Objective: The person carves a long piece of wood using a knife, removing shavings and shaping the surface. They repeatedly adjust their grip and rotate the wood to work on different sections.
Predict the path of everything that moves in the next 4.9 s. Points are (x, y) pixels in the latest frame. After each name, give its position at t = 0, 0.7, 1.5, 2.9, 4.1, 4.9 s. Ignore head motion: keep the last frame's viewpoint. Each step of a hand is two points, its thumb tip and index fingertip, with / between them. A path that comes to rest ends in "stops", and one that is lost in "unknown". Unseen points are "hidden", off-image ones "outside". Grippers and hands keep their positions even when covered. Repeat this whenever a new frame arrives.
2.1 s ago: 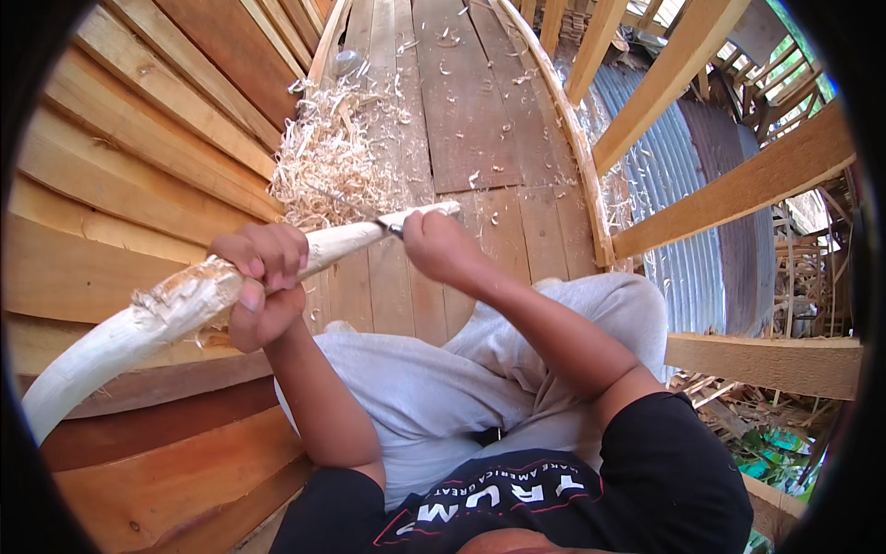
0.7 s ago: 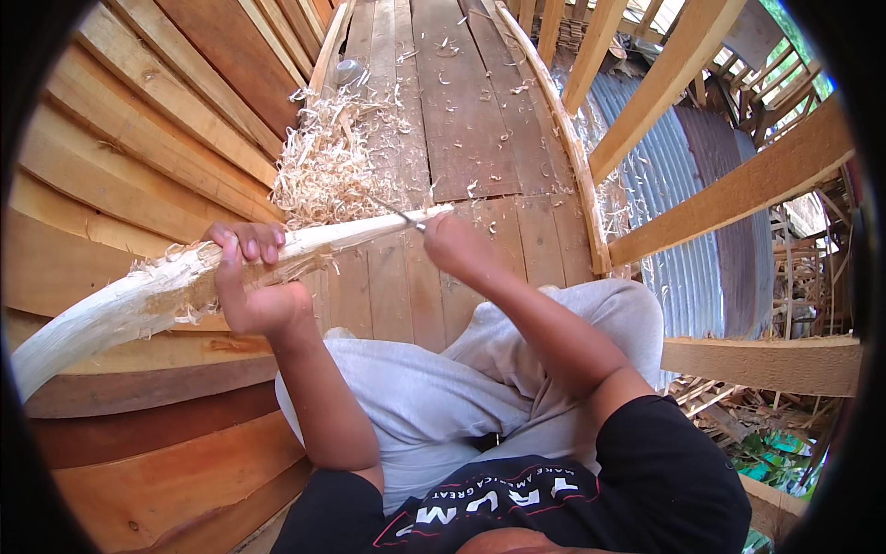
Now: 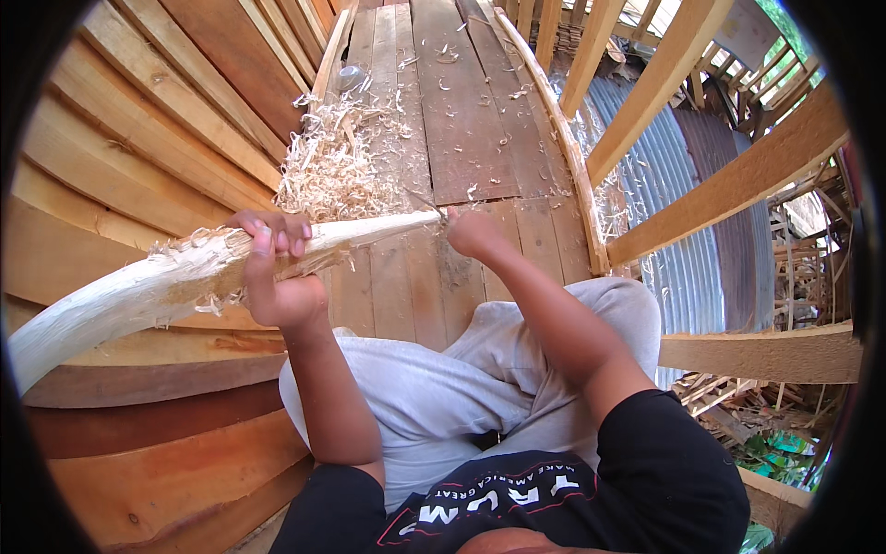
carving knife with dark handle: (442, 213) (447, 215) (429, 203) (435, 202) (417, 228) (425, 226)
left hand: (258, 237)/(255, 228) (238, 232)/(242, 229) (232, 237)/(234, 236) (225, 244)/(230, 238) (255, 282)/(255, 265) (273, 243)/(261, 203)
right hand: (453, 215)/(462, 226) (452, 214)/(460, 228) (436, 206)/(457, 230) (438, 198)/(455, 223) (433, 222)/(442, 247) (431, 228)/(439, 255)

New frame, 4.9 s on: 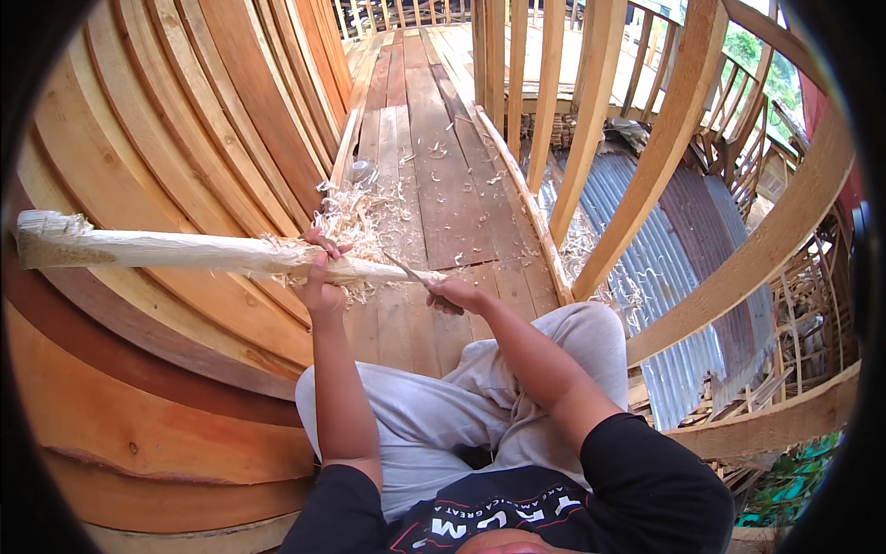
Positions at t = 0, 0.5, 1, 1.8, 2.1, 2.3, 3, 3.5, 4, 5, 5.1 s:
long pale wooden stick: (281, 258) (264, 253) (304, 261) (298, 260) (301, 258) (304, 260) (304, 277) (291, 281) (307, 277) stops
carving knife with dark handle: (421, 281) (427, 273) (450, 266) (423, 266) (428, 268) (460, 265) (446, 267) (422, 274) (429, 273) (450, 265) (454, 265)
left hand: (321, 256)/(314, 233) (300, 239)/(286, 236) (333, 238)/(326, 240) (309, 236)/(321, 248) (318, 232)/(325, 246) (320, 232)/(329, 243) (326, 262)/(330, 267) (309, 260)/(313, 265) (331, 257)/(328, 263) stops
right hand: (426, 282)/(432, 304) (428, 277)/(437, 298) (456, 262)/(457, 287) (443, 264)/(444, 282) (442, 265)/(446, 281) (469, 263)/(472, 276) (456, 267)/(460, 282) (441, 266)/(447, 286) (447, 268)/(451, 281) (457, 261)/(461, 274) (460, 260)/(464, 272)

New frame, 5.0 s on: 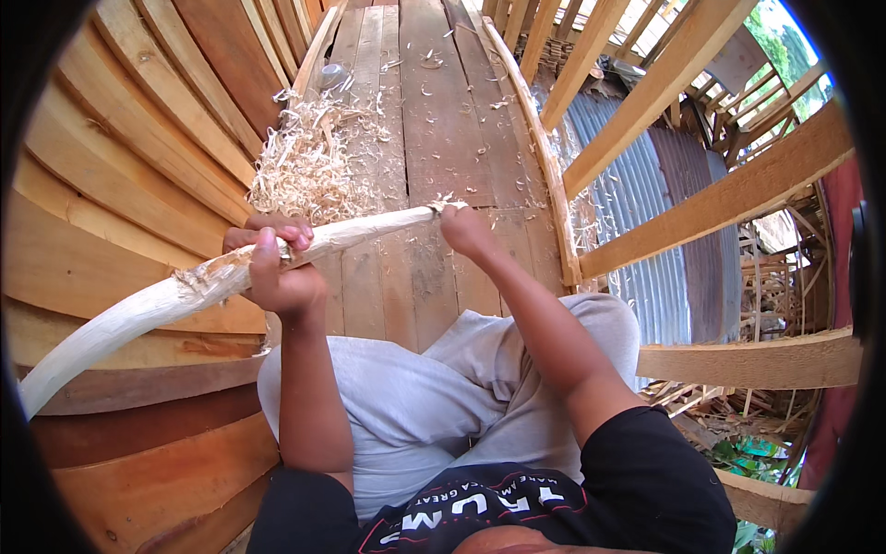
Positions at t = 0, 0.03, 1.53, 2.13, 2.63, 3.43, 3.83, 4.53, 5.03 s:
long pale wooden stick: (233, 273) (233, 269) (232, 276) (243, 280) (256, 297) (233, 270) (209, 282) (175, 298) (179, 302)
carving knife with dark handle: (438, 211) (443, 211) (434, 215) (451, 215) (460, 213) (438, 195) (435, 190) (456, 200) (446, 188)
left hand: (269, 238)/(264, 243) (268, 236)/(263, 241) (269, 241)/(263, 244) (278, 243)/(275, 250) (322, 251)/(308, 251) (278, 233)/(273, 238) (242, 242)/(245, 245) (200, 264)/(208, 267) (209, 265)/(215, 266)
right hand: (448, 209)/(451, 222) (452, 208)/(453, 220) (449, 215)/(450, 227) (463, 223)/(465, 225) (463, 213)/(468, 232) (440, 201)/(453, 227) (440, 198)/(455, 227) (458, 196)/(481, 222) (449, 192)/(467, 220)

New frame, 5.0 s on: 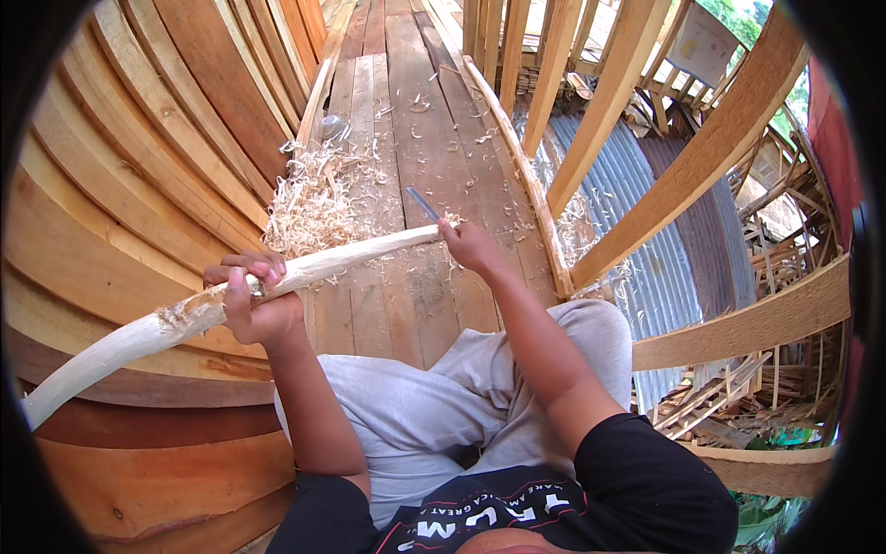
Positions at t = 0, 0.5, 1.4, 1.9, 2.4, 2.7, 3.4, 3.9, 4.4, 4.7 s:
long pale wooden stick: (208, 306) (205, 311) (205, 315) (208, 311) (241, 283) (229, 286) (173, 320) (175, 311) (170, 315) (177, 305)
carving knife with dark handle: (438, 219) (451, 222) (456, 215) (489, 200) (462, 186) (486, 202) (491, 233) (502, 235) stops
left hand: (233, 277)/(238, 279) (229, 282)/(234, 282) (230, 283)/(234, 285) (239, 279)/(245, 277) (283, 254)/(273, 253) (261, 259)/(255, 260) (198, 285)/(203, 288) (195, 284)/(200, 282) (190, 286)/(194, 287) (203, 277)/(205, 281)
right hand: (440, 222)/(461, 247) (452, 218)/(468, 242) (455, 209)/(475, 237) (492, 194)/(507, 231) (482, 189)/(513, 225) (512, 176)/(521, 215) (486, 242)/(497, 239) (453, 281)/(443, 264) (531, 184)/(539, 181) (470, 234)/(473, 211)

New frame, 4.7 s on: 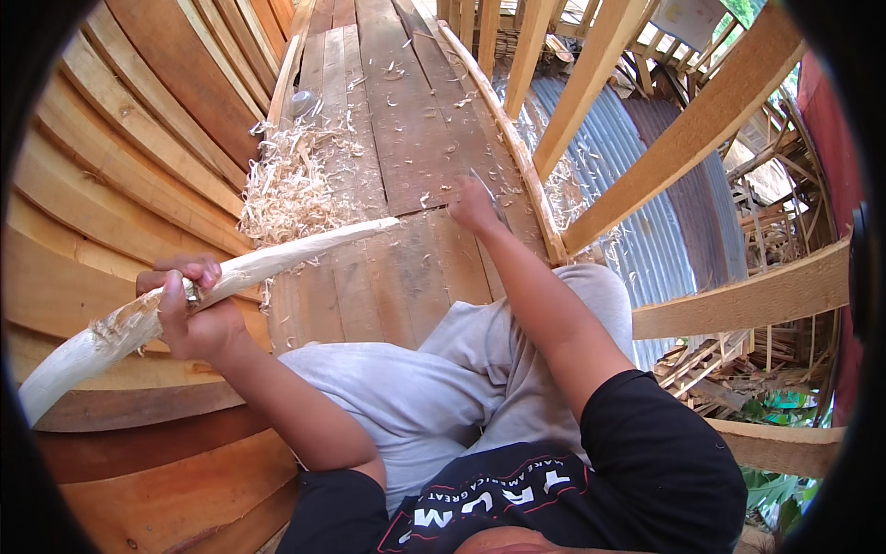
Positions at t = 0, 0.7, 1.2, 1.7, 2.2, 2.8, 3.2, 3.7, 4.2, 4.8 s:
long pale wooden stick: (147, 317) (176, 277) (187, 266) (251, 138) (370, 107) (395, 79) (399, 69) (411, 39) (316, 90) (193, 221)
left hand: (170, 282)/(173, 285) (204, 249)/(201, 254) (232, 227)/(222, 232) (278, 228)/(257, 193) (304, 481)/(295, 468) (342, 504)/(314, 486) (336, 505)/(305, 489) (295, 497)/(264, 480) (273, 205)/(195, 148) (238, 193)/(177, 165)
right hand: (456, 201)/(458, 177) (444, 204)/(442, 205) (473, 206)/(475, 175) (381, 233)/(380, 223) (394, 206)/(396, 198) (404, 202)/(405, 195) (404, 200)/(407, 194) (406, 197)/(411, 192) (390, 216)/(393, 211) (490, 216)/(491, 210)

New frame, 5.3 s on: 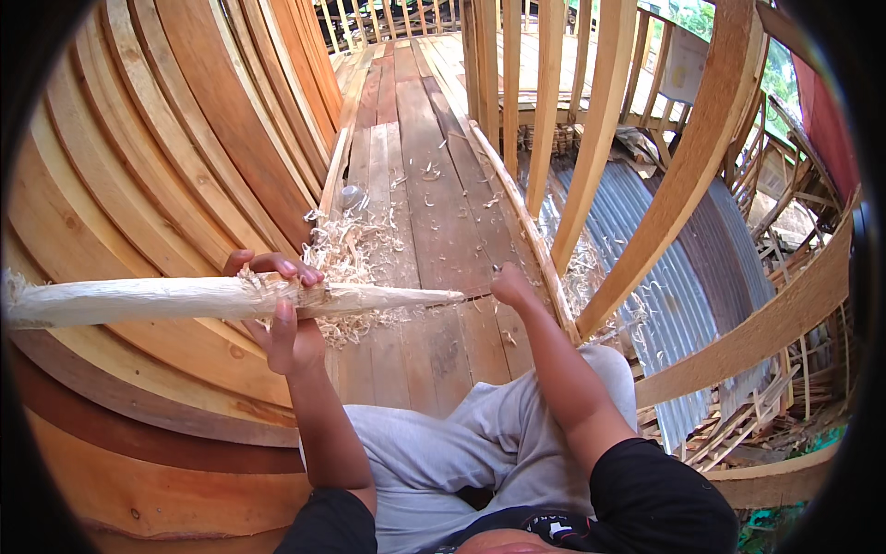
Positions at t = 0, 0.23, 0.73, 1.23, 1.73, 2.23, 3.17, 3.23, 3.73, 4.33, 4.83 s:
long pale wooden stick: (263, 296) (299, 271) (347, 271) (371, 296) (410, 276) (380, 281) (359, 289) (354, 292) (354, 293) (369, 296) (384, 291)
carving knife with dark handle: (497, 270) (476, 253) (456, 257) (477, 244) (501, 240) (457, 259) (444, 261) (438, 276) (423, 271) (437, 274) (468, 264)
left hand: (287, 300)/(249, 249) (310, 304)/(299, 237) (363, 302)/(358, 245) (345, 311)/(302, 243) (309, 304)/(325, 325) (270, 334)/(276, 340) (283, 309)/(295, 315) (282, 320)/(291, 325) (266, 334)/(286, 329) (309, 298)/(324, 323) (326, 305)/(331, 326)
right hand: (494, 280)/(500, 274) (479, 264)/(485, 261) (443, 261)/(446, 279) (460, 246)/(455, 266) (482, 243)/(481, 261) (454, 270)/(457, 272) (438, 268)/(435, 293) (433, 274)/(430, 298) (424, 281)/(431, 286) (448, 272)/(450, 304) (472, 273)/(475, 284)

